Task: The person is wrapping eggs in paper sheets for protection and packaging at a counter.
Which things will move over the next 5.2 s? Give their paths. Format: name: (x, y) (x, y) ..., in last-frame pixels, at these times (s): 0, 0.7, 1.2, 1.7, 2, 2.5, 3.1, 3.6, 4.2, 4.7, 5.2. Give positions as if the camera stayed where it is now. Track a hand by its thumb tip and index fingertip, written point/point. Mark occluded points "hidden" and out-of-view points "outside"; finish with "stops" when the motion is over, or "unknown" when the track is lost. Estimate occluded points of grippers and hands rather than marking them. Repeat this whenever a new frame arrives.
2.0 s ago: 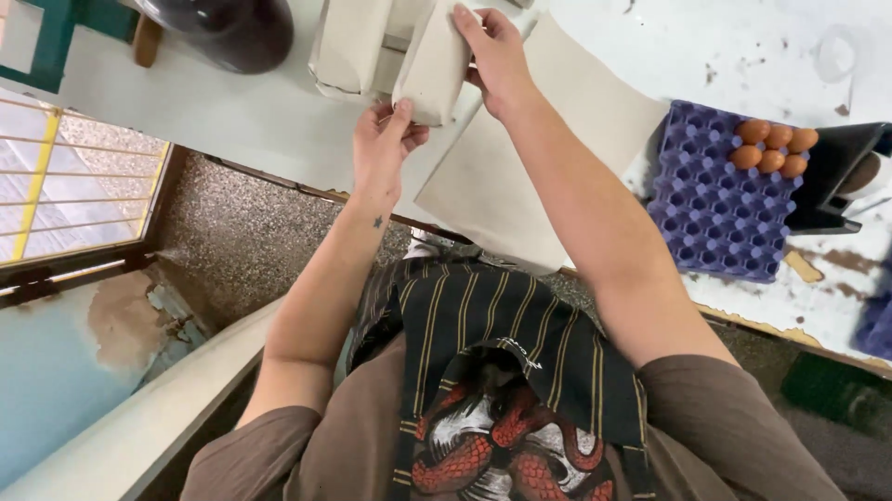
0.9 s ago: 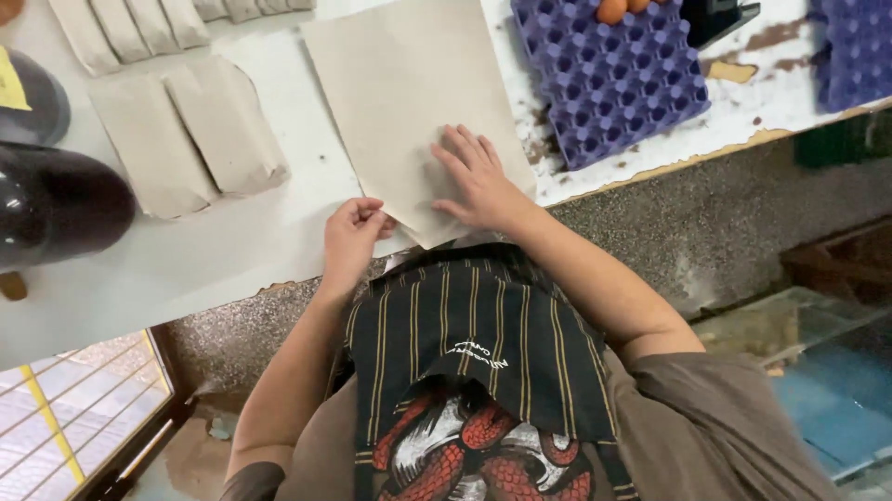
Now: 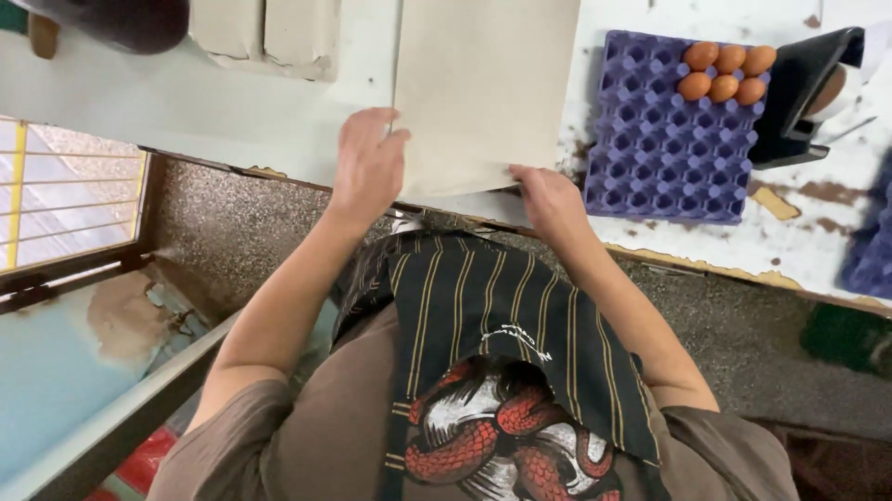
brown egg: (694, 86) (686, 82) (764, 73) (687, 107) (644, 125) (473, 168) (480, 146) (453, 149) (494, 170) (486, 179) (476, 178)
brown egg: (723, 88) (723, 88) (723, 88) (711, 89) (618, 108) (453, 168) (461, 173) (456, 173) (459, 179) (461, 183) (449, 181)
left hand: (411, 154)/(414, 145) (420, 192)/(445, 164) (417, 194)/(443, 163) (429, 190)/(452, 157) (431, 198)/(459, 170) (452, 180)/(461, 156) (445, 179)/(461, 151) (455, 177)/(452, 133) (461, 177)/(467, 167) (459, 194)/(468, 174) (450, 192)/(455, 169)
right hand: (522, 181)/(512, 174) (668, 110)/(668, 83) (761, 75)/(771, 67) (715, 100)/(725, 79) (607, 124)/(625, 96) (455, 185)/(459, 148) (474, 155)/(485, 135) (455, 168)/(457, 124) (480, 182)/(485, 156) (470, 190)/(479, 163) (468, 190)/(474, 164)

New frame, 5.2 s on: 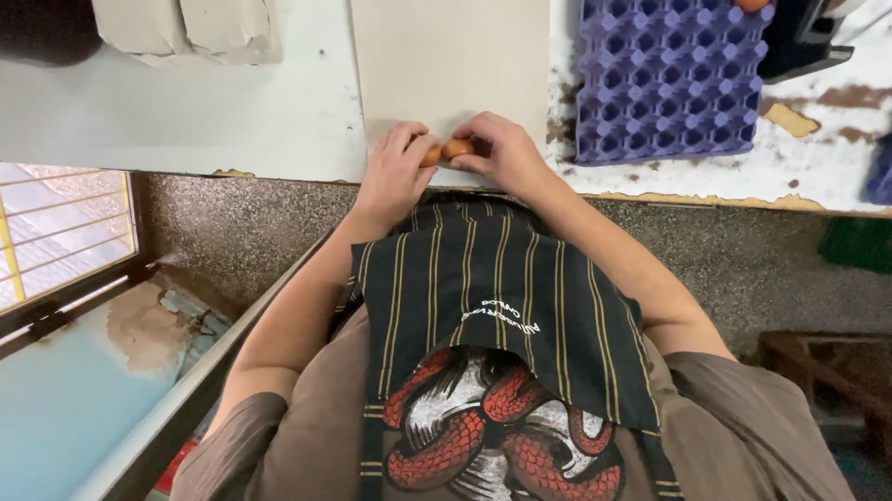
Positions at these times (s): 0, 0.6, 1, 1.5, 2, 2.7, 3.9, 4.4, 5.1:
beige paper sheet: (452, 72) (452, 72) (452, 72) (452, 72) (452, 72) (452, 72) (472, 53) (476, 52) (474, 30)
brown egg: (459, 149) (462, 152) (459, 149) (455, 151) (457, 148) (539, 133) (649, 142) stops
brown egg: (431, 156) (431, 149) (427, 149) (423, 149) (420, 139) (456, 153) (620, 142) stops
brown egg: hidden hidden hidden (508, 114) (479, 143) (559, 158) hidden hidden (684, 136)
left hand: (433, 169)/(434, 143) (427, 162)/(456, 147) (429, 155)/(454, 149) (432, 155)/(453, 146) (439, 162)/(448, 143) (462, 133)/(467, 135) (549, 113)/(531, 69) (508, 141)/(494, 95) (487, 12)/outside
right hand: (451, 164)/(454, 134) (478, 129)/(486, 98) (599, 6)/outside (508, 130)/(507, 93) (468, 162)/(461, 128) (525, 153)/(538, 116) (646, 109)/(696, 121) (627, 111)/(647, 106) (486, 132)/(487, 120)

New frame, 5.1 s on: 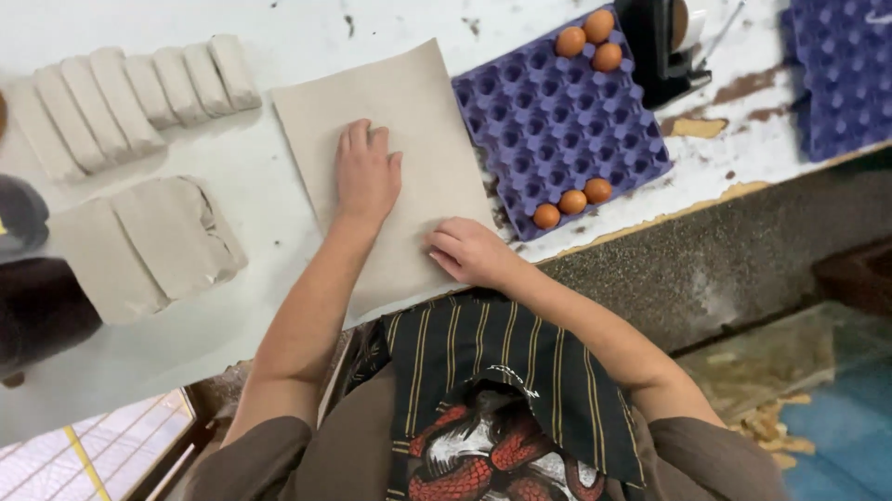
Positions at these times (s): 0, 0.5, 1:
left hand: (396, 153)/(383, 131) (575, 498)/outside outside
right hand: (430, 250)/(427, 241) (522, 299)/(520, 284) (651, 346)/(655, 334)

